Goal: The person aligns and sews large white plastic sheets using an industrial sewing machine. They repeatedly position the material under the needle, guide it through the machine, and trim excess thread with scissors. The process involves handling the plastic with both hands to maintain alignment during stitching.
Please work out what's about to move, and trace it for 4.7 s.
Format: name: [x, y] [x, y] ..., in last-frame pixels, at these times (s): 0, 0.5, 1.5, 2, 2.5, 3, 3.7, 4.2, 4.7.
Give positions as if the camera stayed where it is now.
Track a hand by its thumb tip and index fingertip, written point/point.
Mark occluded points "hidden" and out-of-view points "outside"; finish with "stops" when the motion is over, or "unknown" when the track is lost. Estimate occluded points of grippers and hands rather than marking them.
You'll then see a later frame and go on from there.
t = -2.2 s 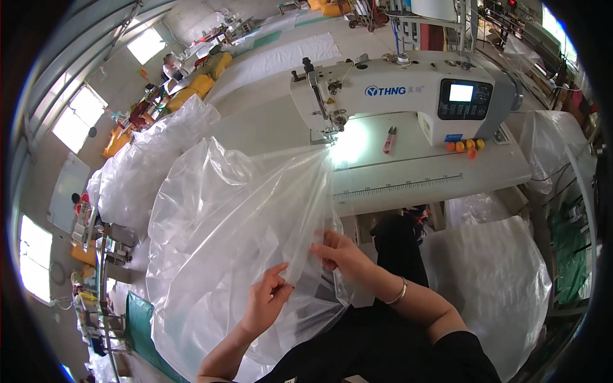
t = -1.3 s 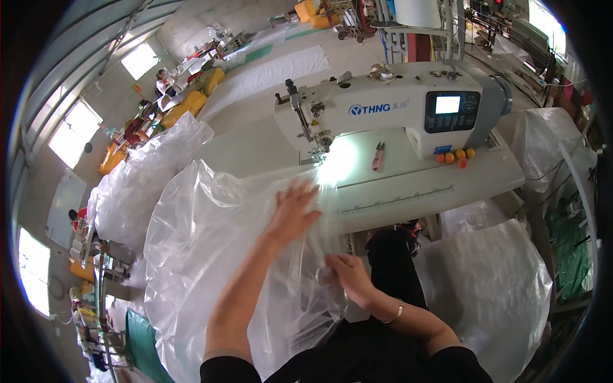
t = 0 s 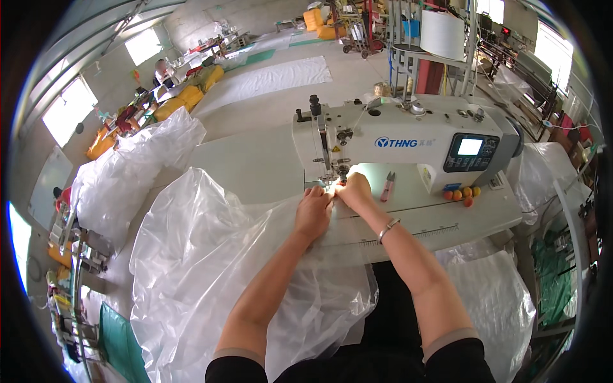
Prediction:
right hand: [336, 187]/[342, 192] [338, 195]/[338, 193] [343, 200]/[347, 202] [336, 202]/[339, 194] [336, 204]/[334, 202] [340, 219]/[344, 203] [339, 215]/[345, 212] [340, 227]/[338, 221] [333, 224]/[333, 220]

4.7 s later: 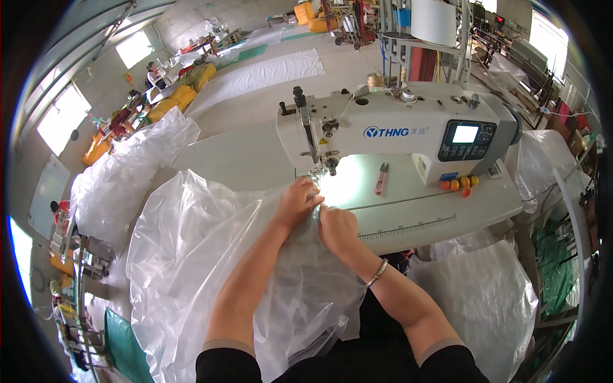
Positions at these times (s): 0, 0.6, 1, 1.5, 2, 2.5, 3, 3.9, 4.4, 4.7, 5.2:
large translucent white plastic sheet: [230, 273] [234, 289] [231, 293] [228, 306] [231, 311] [234, 323] [229, 316] [229, 299] [232, 284] [231, 271] [227, 259]
left hand: [321, 198]/[318, 192] [314, 336]/[299, 314] [284, 347]/[264, 331] [235, 360]/[223, 349] [300, 332]/[299, 324] [323, 336]/[323, 333] [314, 339]/[314, 340] [333, 351]/[329, 352] [301, 336]/[291, 320] [267, 323]/[253, 313] [244, 271]/[241, 268]
right hand: [326, 218]/[326, 214] [336, 217]/[339, 202] [330, 295]/[333, 281] [282, 339]/[281, 340] [313, 340]/[320, 341] [339, 358]/[348, 358] [308, 366]/[321, 361] [331, 231]/[336, 226] [336, 279]/[338, 259] [329, 252]/[331, 236] [322, 206]/[325, 204]

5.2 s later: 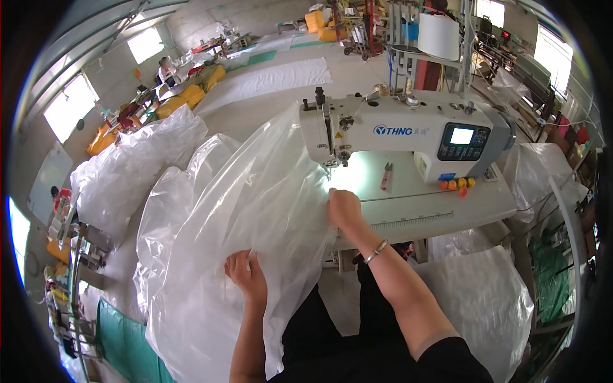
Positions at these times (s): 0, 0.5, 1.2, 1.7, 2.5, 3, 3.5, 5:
large translucent white plastic sheet: [238, 244] [236, 255] [241, 273] [248, 271] [239, 263] [240, 251] [238, 232] [234, 223]
left hand: [254, 257]/[251, 253] [301, 320]/[289, 314] [280, 345]/[274, 333] [320, 318]/[323, 312] [339, 320]/[345, 314] [331, 325]/[337, 319] [323, 291]/[326, 284] [325, 207]/[326, 194]
right hand: [331, 200]/[333, 199] [305, 290]/[324, 278] [360, 320]/[366, 321] [343, 325]/[348, 324] [290, 287]/[285, 284] [336, 234]/[341, 228] [336, 217]/[339, 210] [332, 225]/[335, 218]

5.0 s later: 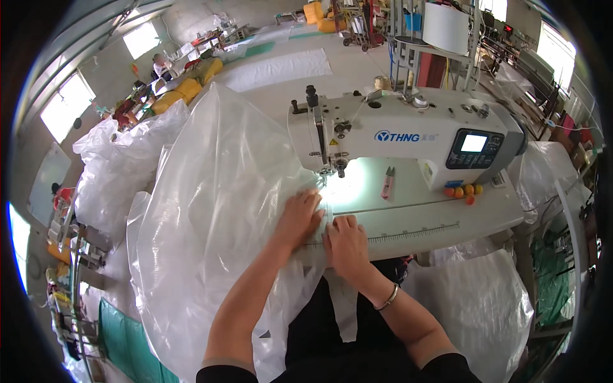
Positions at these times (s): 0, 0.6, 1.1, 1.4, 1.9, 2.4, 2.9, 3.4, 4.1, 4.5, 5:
large translucent white plastic sheet: [222, 235] [220, 228] [220, 236] [218, 237] [215, 232] [215, 232] [214, 233] [200, 243] [211, 237] [217, 233] [221, 228]
left hand: [320, 215]/[321, 201] [309, 173]/[309, 164] [325, 212]/[328, 199] [325, 211]/[326, 196] [325, 208]/[326, 194] unknown
right hand: [327, 236]/[331, 229] [322, 210]/[326, 200] [333, 222]/[333, 217] [347, 177]/[348, 179] [344, 164]/[345, 167] [346, 162]/[347, 168] [402, 174]/[401, 171] [523, 125]/[521, 129] [386, 242]/[385, 230] [331, 259]/[327, 229] [328, 248]/[329, 217]

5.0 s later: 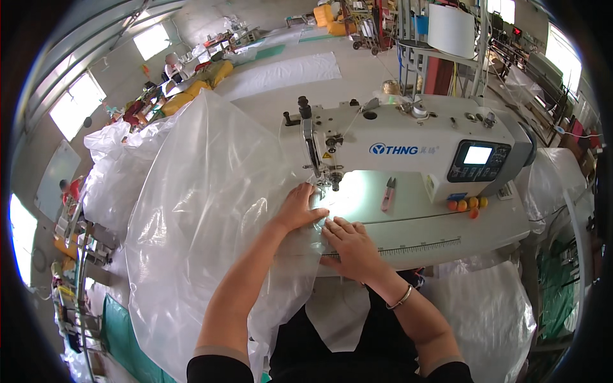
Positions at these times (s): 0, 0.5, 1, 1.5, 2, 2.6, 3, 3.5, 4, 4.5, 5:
white sewing thread: hidden hidden [304, 181] [299, 210] [321, 169] [327, 171] [328, 180] [328, 182] [338, 189] [335, 226] [330, 210]
left hand: [326, 211]/[313, 189] [321, 201]/[309, 186] [304, 186]/[303, 188] [296, 217]/[299, 215] [316, 167]/[313, 165] [332, 170]/[333, 176] [330, 182]/[331, 186] [324, 183]/[328, 186] [340, 191]/[339, 188] [331, 233]/[333, 225] [328, 216]/[327, 214]
right hand: [324, 259]/[327, 228] [330, 257]/[330, 230] [338, 244]/[338, 225] [307, 209]/[305, 217] [339, 193]/[330, 180] [342, 170]/[338, 168] [354, 193]/[332, 177] [360, 194]/[334, 176] [352, 206]/[348, 195] [341, 235]/[343, 239] [384, 189]/[391, 186]

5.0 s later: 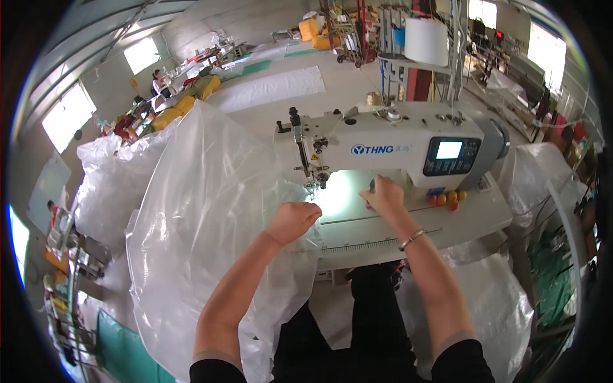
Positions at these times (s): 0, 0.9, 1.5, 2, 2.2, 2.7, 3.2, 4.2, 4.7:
pink thread snips: [371, 192] [328, 211] [329, 207] [344, 204] [350, 203] [364, 200] stops
white sewing thread: [320, 210] [315, 211] [314, 208] [307, 198] [303, 196] [304, 193] [306, 192] [323, 212] [305, 199]
left hand: [318, 215]/[318, 214] [311, 216]/[310, 214] [311, 212]/[309, 210] [304, 202]/[303, 201] [302, 197]/[300, 197] [302, 194]/[298, 198] [303, 195]/[300, 195] [316, 216]/[317, 212] [302, 199]/[299, 199]
right hand: [369, 190]/[375, 188] [328, 215]/[332, 214] [330, 215]/[332, 210] [332, 188]/[336, 183] [330, 187]/[330, 180] [331, 188]/[332, 184] [317, 190]/[319, 187] [331, 210]/[328, 211] [316, 196]/[318, 197]

